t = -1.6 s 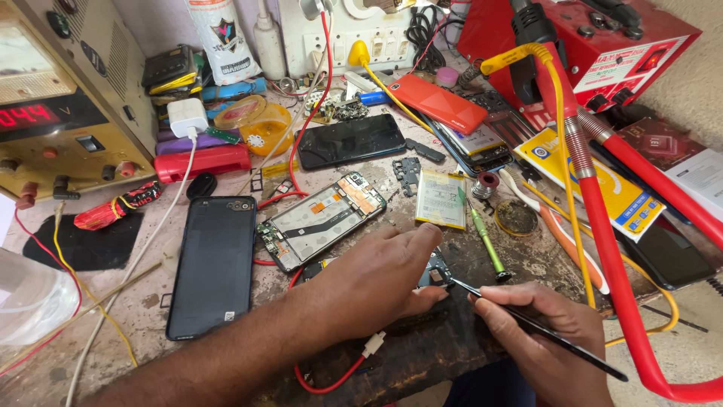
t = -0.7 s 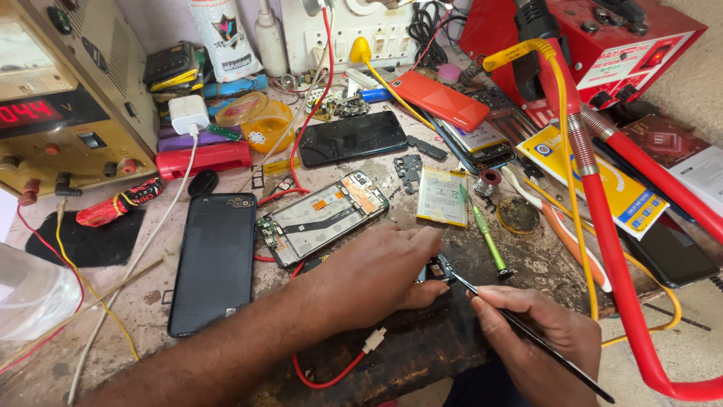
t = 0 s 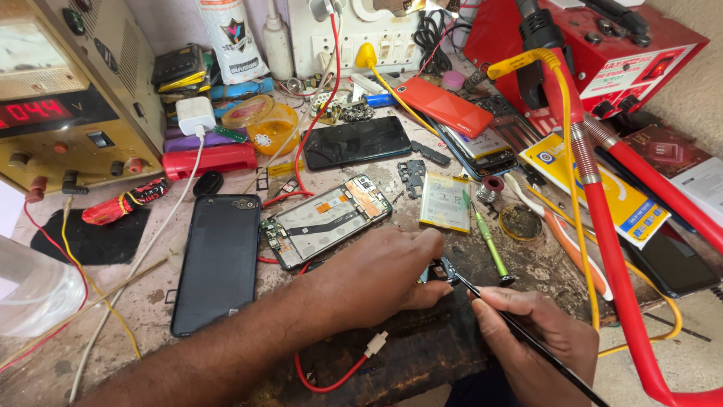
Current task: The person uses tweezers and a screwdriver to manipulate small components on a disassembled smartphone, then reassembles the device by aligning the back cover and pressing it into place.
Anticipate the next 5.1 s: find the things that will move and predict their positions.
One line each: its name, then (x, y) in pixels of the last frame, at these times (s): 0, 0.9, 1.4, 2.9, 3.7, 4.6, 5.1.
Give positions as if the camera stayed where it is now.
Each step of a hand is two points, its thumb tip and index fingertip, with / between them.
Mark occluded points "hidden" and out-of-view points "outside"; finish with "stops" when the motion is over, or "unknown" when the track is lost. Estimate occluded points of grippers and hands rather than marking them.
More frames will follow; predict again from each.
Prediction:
black metal tweezers: (529, 339) (528, 335) (517, 320) (470, 339) (527, 328) (533, 278) (440, 226)
opened black smartphone with exposed battery: (438, 271) (439, 272) (436, 285) (422, 277) (426, 276) (338, 267) (334, 266)
left hand: (445, 295)/(422, 262) (448, 297)/(428, 261) (438, 314)/(425, 270) (434, 316)/(436, 246) (437, 300)/(433, 269) (437, 296)/(426, 270) (438, 290)/(427, 261)
right hand: (479, 312)/(484, 298) (475, 300)/(478, 282) (476, 295)/(483, 271) (453, 338)/(450, 318) (474, 323)/(474, 299) (506, 276)/(531, 234) (463, 268)/(458, 238)

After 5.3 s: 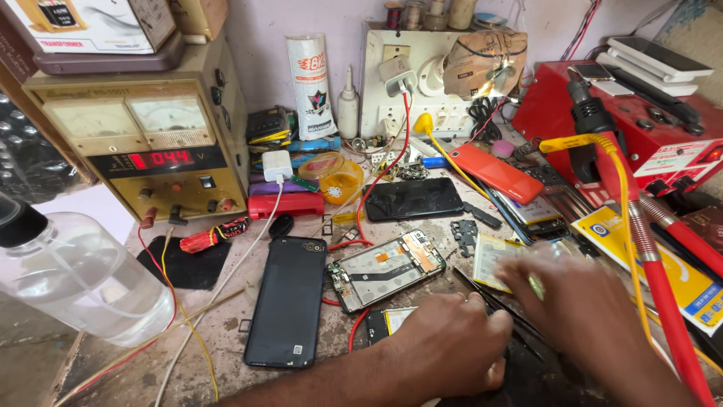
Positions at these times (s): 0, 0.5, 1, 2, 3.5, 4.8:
opened black smartphone with exposed battery: (393, 323) (392, 325) (391, 330) (389, 332) (390, 343) (479, 357)
small thin metal pry blade: hidden hidden hidden (505, 365) hidden (496, 377)
left hand: (491, 360)/(479, 337) (488, 357)/(472, 339) (481, 337)/(466, 339) (486, 370)/(474, 349) (491, 370)/(487, 321) (480, 375)/(474, 315)
right hand: (502, 277)/(509, 269) (414, 152)/(409, 146) (410, 159)/(414, 153) (522, 379)/(517, 363) (532, 380)/(529, 362) (515, 386)/(509, 373)

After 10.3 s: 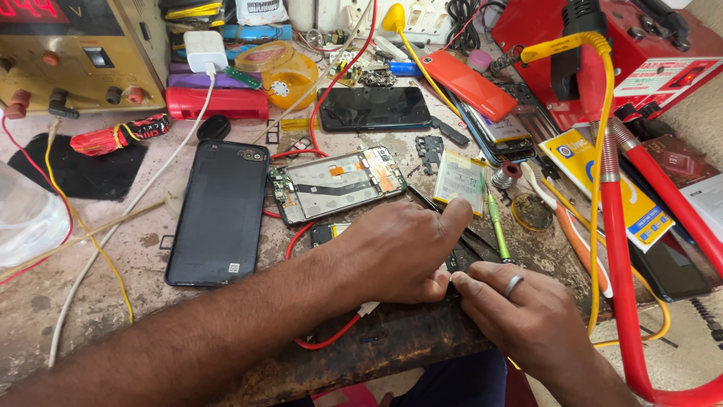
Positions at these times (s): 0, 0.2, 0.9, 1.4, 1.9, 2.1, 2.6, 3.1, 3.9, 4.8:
opened black smartphone with exposed battery: (450, 263) (449, 264) (450, 264) (447, 265) (444, 267) (443, 265) (434, 261) (445, 233) stops
small thin metal pry blade: hidden hidden (455, 276) (470, 274) (470, 272) (490, 267) (496, 269) (502, 256) (508, 171) (497, 177)
left hand: (442, 276)/(444, 224) (440, 275)/(445, 222) (443, 275)/(442, 221) (441, 273)/(442, 220) (436, 277)/(446, 217) (437, 276)/(448, 220) (429, 305)/(419, 228) (458, 273)/(451, 171) (476, 179)/(455, 173) (474, 185)/(474, 175)
right hand: (467, 300)/(459, 280) (467, 303)/(459, 280) (465, 299)/(465, 277) (483, 295)/(481, 276) (482, 287)/(483, 270) (496, 283)/(503, 250) (494, 282)/(500, 250) (512, 257)/(516, 242) (516, 193)/(525, 177) (495, 194)/(515, 180)

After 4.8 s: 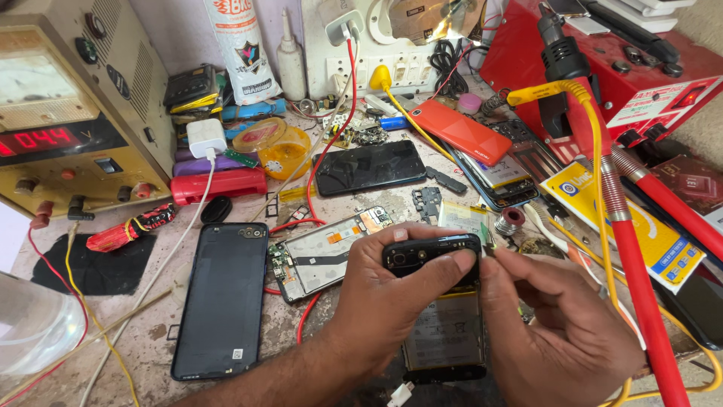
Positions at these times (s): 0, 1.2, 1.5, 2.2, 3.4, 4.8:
left hand: (463, 261)/(464, 247) (474, 267)/(477, 255) (474, 268)/(477, 254) (476, 271)/(482, 256) (468, 265)/(472, 248) (476, 270)/(479, 256)
right hand: (488, 266)/(505, 251) (496, 275)/(515, 262) (492, 271)/(512, 265) (493, 268)/(512, 264) (492, 280)/(512, 264) (496, 270)/(517, 261)

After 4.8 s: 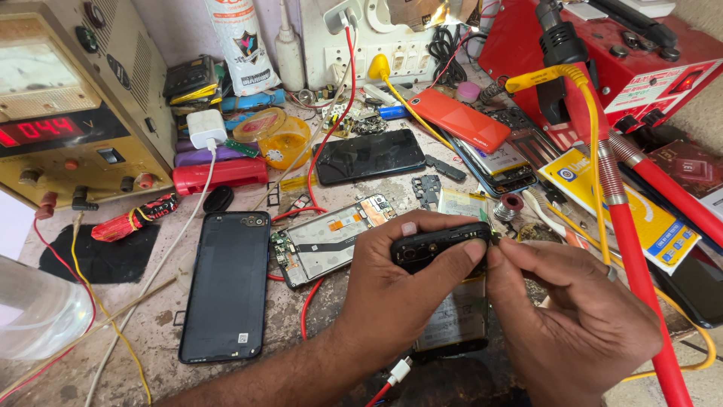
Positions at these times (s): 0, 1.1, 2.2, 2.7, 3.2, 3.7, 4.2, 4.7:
small thin metal pry blade: (495, 239) (491, 238) (491, 238) (487, 225) (487, 233) (488, 234) (488, 231) (487, 229)
left hand: (474, 251)/(478, 238) (472, 249)/(476, 235) (468, 246)/(470, 231) (458, 234)/(456, 215) (461, 242)/(461, 224) (467, 245)/(466, 226) (465, 240)/(464, 222) (462, 238)/(463, 220)
right hand: (494, 252)/(515, 241) (488, 258)/(505, 248) (482, 257)/(496, 241) (490, 244)/(508, 224) (496, 253)/(512, 230) (498, 254)/(514, 230) (495, 249)/(511, 225) (497, 246)/(511, 225)

